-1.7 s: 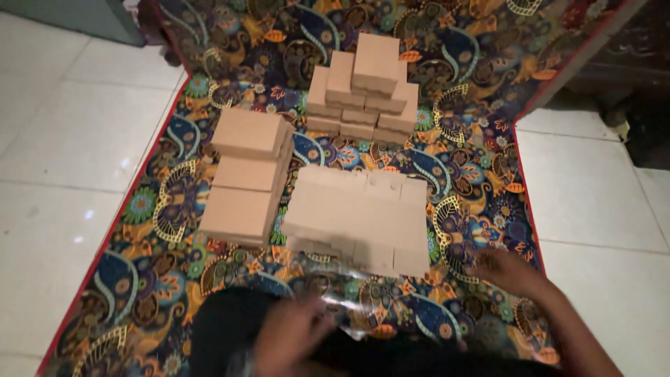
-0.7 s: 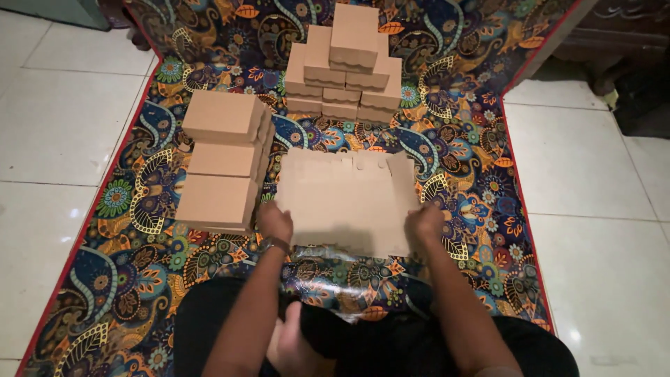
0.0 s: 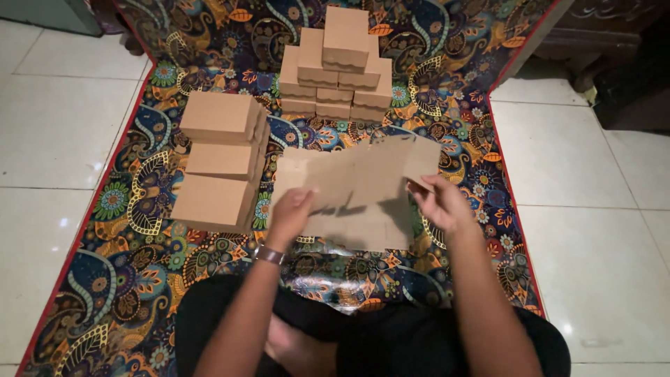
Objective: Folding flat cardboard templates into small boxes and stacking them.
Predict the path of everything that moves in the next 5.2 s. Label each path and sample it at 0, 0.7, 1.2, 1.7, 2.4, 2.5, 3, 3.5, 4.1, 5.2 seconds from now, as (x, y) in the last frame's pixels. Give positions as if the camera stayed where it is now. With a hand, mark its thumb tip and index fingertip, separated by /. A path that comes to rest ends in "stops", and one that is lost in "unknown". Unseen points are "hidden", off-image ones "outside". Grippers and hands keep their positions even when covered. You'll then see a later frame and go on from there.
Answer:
brown cardboard box template: (364, 176) (465, 170) (412, 143) (357, 199) (355, 184) (354, 185) (355, 208) (346, 217) (353, 225) (351, 231)
left hand: (315, 192)/(303, 191) (255, 242)/(230, 210) (321, 185)/(328, 168) (320, 224)/(308, 201) (354, 224)/(349, 204) (341, 215)/(342, 199) (328, 217)/(311, 197) (339, 216)/(332, 219) (342, 217)/(320, 199) (329, 198)/(323, 174)
right hand: (422, 179)/(421, 180) (461, 180)/(467, 162) (379, 198)/(382, 200) (406, 211)/(412, 209) (345, 222)/(351, 208) (364, 211)/(362, 204) (373, 217)/(397, 210) (355, 223)/(357, 221) (366, 227)/(387, 213) (367, 190)/(383, 176)

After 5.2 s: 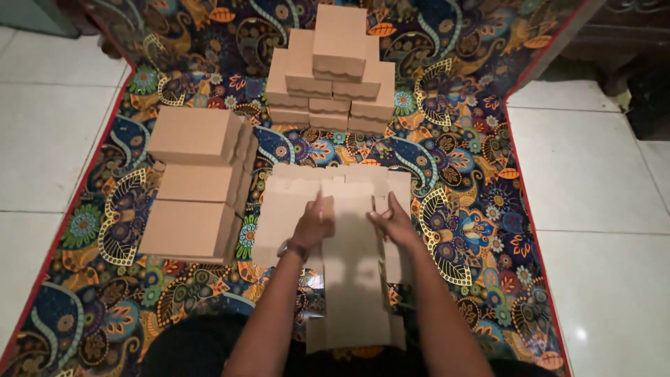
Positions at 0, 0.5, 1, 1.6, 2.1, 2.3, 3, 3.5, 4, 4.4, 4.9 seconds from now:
brown cardboard box template: (353, 262) (354, 265) (352, 223) (349, 228) (348, 224) (345, 219) (347, 225) (335, 242) (340, 237) (337, 234) (334, 249)
left hand: (330, 220)/(323, 192) (345, 230)/(334, 200) (334, 231)/(336, 201) (312, 281)/(319, 263) (320, 251)/(335, 232) (322, 257)/(329, 230) (302, 227)/(283, 222) (315, 232)/(313, 226) (323, 241)/(320, 229) (301, 235)/(295, 232) (358, 254)/(311, 221)
right hand: (371, 213)/(391, 195) (359, 221)/(371, 198) (381, 194)/(392, 166) (369, 307)/(361, 284) (367, 260)/(358, 253) (354, 277)/(352, 250) (357, 258)/(359, 256) (340, 265)/(334, 255) (336, 256)/(348, 256) (369, 246)/(391, 228) (363, 254)/(351, 222)

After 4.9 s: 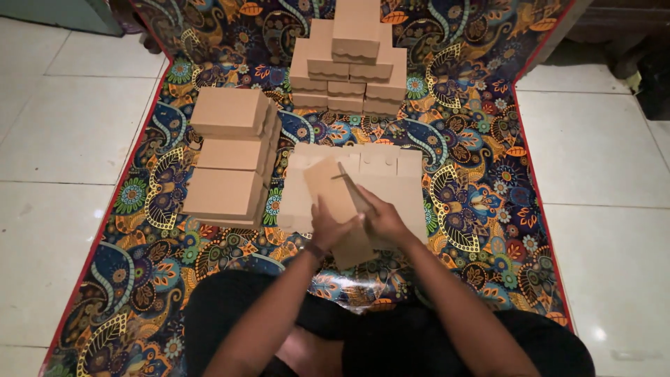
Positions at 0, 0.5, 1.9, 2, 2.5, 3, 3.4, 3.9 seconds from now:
brown cardboard box template: (341, 212) (356, 219) (350, 214) (349, 214) (343, 212) (347, 214) (348, 215) (348, 234)
left hand: (363, 217)/(321, 191) (329, 228)/(328, 209) (323, 212)/(311, 202) (320, 214)/(317, 203) (314, 208)/(297, 201) (317, 210)/(301, 202) (322, 215)/(314, 205) (341, 229)/(338, 214)
right hand: (366, 213)/(356, 185) (389, 216)/(394, 201) (379, 194)/(382, 191) (387, 195)/(385, 197) (377, 216)/(388, 188) (387, 209)/(391, 206) (378, 214)/(387, 203) (350, 236)/(351, 224)

